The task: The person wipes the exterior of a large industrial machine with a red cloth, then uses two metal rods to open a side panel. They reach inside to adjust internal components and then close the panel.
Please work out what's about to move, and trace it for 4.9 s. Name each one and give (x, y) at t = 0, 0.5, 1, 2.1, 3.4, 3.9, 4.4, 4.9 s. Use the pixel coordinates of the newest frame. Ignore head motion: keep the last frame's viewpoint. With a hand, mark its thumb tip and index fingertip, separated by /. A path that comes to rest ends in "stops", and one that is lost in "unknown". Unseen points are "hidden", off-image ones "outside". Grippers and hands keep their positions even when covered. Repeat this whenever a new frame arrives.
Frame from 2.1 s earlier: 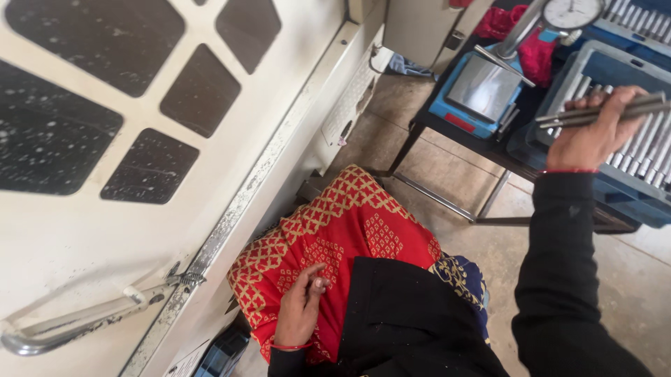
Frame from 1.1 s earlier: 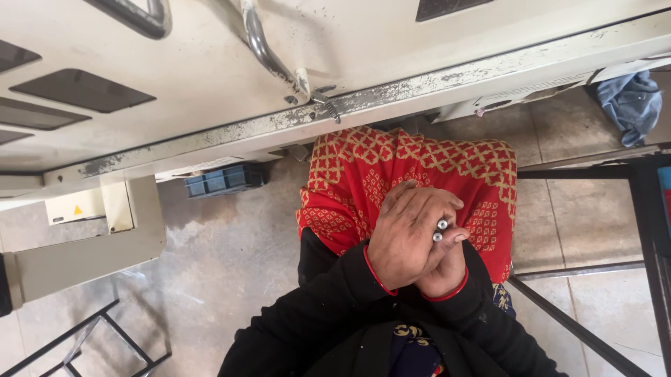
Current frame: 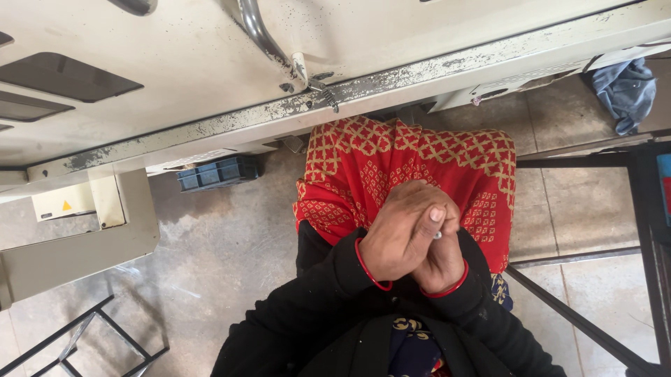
steel rod with a machined tip: (437, 235) (435, 230) (427, 240) (368, 196) (367, 196) (358, 202) stops
steel rod with a machined tip: (444, 220) (443, 221) hidden (377, 191) (370, 185) (359, 180) stops
left hand: (441, 210)/(449, 224) (442, 241)/(461, 229) (437, 212)/(459, 227) (367, 189)/(378, 180) (351, 172)/(370, 171) (341, 165)/(366, 154) (352, 170)/(368, 167) (345, 166)/(363, 164)
right hand: (435, 205)/(412, 190) (438, 209)/(419, 191) (441, 198)/(412, 188) (368, 221)/(378, 196) (376, 214)/(380, 186) (373, 223)/(374, 201) (372, 219)/(374, 195) (374, 222)/(374, 202)

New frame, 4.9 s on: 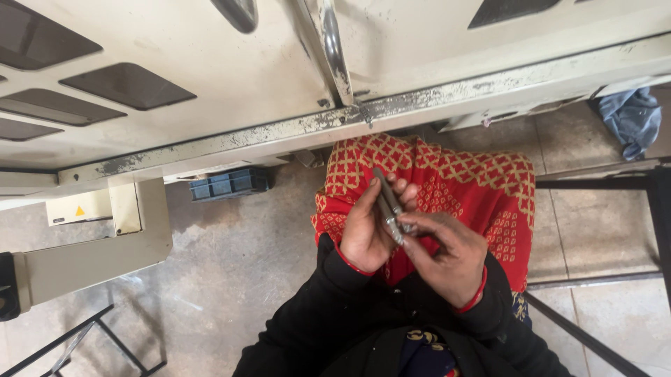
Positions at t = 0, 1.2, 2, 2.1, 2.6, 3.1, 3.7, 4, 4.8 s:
steel rod with a machined tip: (387, 215) (218, 28) (209, 68) (208, 68) (199, 51) (219, 46) (236, 40) (235, 38) (248, 54)
steel rod with a machined tip: (391, 196) (358, 68) (341, 96) (344, 94) (350, 85) (349, 75) (382, 53) (383, 52) (386, 64)
cream sliding machine door with windows: (482, 23) (482, 23) outside outside outside outside outside outside outside
left hand: (373, 180)/(390, 180) outside (240, 32)/outside (238, 29)/outside (212, 23)/outside (202, 7)/outside outside outside (136, 40)/outside
right hand: (405, 238)/(406, 217) (315, 74)/(317, 67) (297, 71)/(312, 80) (295, 77)/(313, 83) (311, 71)/(320, 70) (309, 55)/(324, 54) (342, 40)/(354, 33) (342, 37)/(351, 30) (354, 75)/(354, 50)

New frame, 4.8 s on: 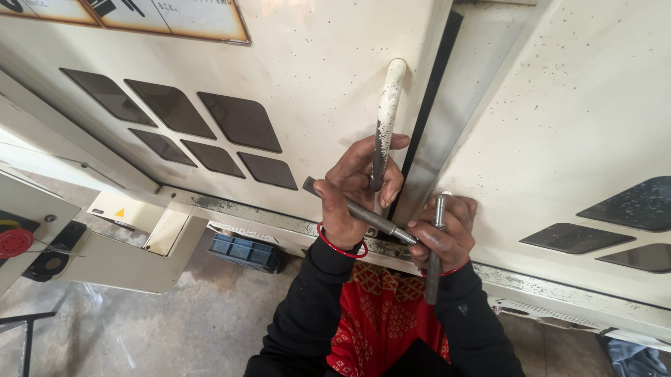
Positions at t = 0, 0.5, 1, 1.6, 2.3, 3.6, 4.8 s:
left hand: (311, 186)/(397, 139) (371, 190)/(397, 136) (376, 189)/(397, 136) (380, 189)/(400, 135) (382, 191)/(399, 134) (330, 211)/(387, 136) (322, 206)/(383, 148)

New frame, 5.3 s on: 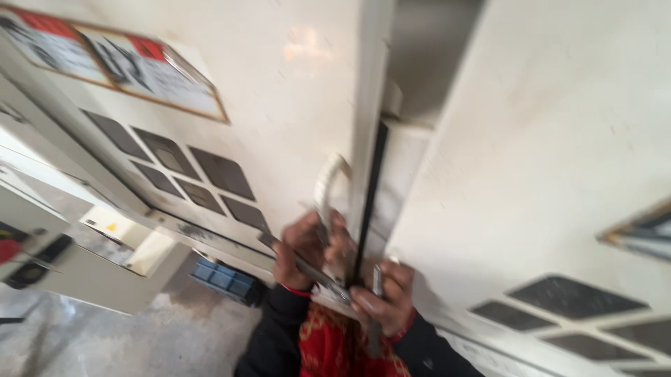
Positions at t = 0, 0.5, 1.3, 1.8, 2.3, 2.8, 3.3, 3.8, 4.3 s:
steel rod with a machined tip: (304, 266) (302, 269) (360, 255) (356, 245) (345, 256) (327, 264) (324, 262) stops
steel rod with a machined tip: (376, 309) (388, 309) (410, 289) (405, 299) (407, 292) (397, 296) (393, 294) stops
left hand: (271, 246)/(336, 210) (268, 242)/(346, 208) (361, 235)/(359, 226) (352, 231)/(383, 225) (336, 237)/(385, 188) (310, 242)/(370, 189) (310, 240)/(366, 188) (310, 240)/(365, 183) (301, 242)/(362, 189)
right hand: (352, 297)/(355, 294) (366, 290)/(373, 290) (391, 282)/(395, 274) (392, 284)/(396, 269) (388, 278)/(396, 267) (377, 271)/(386, 269) (372, 270)/(381, 267) stops

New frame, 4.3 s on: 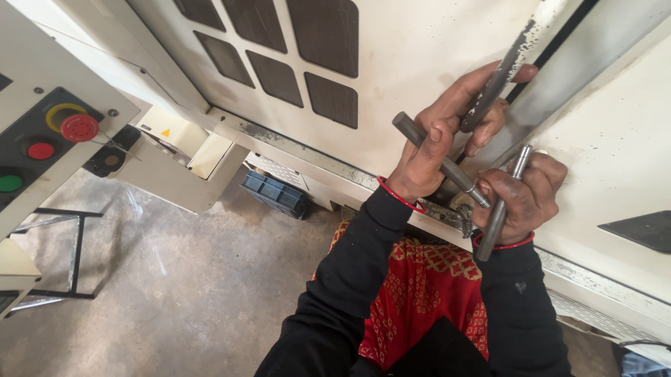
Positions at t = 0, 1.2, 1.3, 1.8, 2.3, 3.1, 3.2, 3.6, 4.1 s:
steel rod with a machined tip: (504, 203) (500, 204) (500, 205) (499, 205) (498, 204) (497, 206) (495, 206) stops
left hand: (434, 130)/(503, 71) (428, 130)/(504, 71) (430, 128)/(503, 70) (430, 126)/(499, 72) (427, 127)/(496, 70) (425, 127)/(493, 72) (423, 127)/(494, 72) (419, 128)/(489, 73) (415, 131)/(483, 75)
right hand: (482, 173)/(489, 174) (476, 173)/(483, 174) (475, 176)/(483, 174) (476, 176)/(482, 175) (473, 173)/(480, 173) (470, 177)/(478, 174) (469, 176)/(477, 175) (462, 177)/(474, 175) (458, 181)/(468, 177)

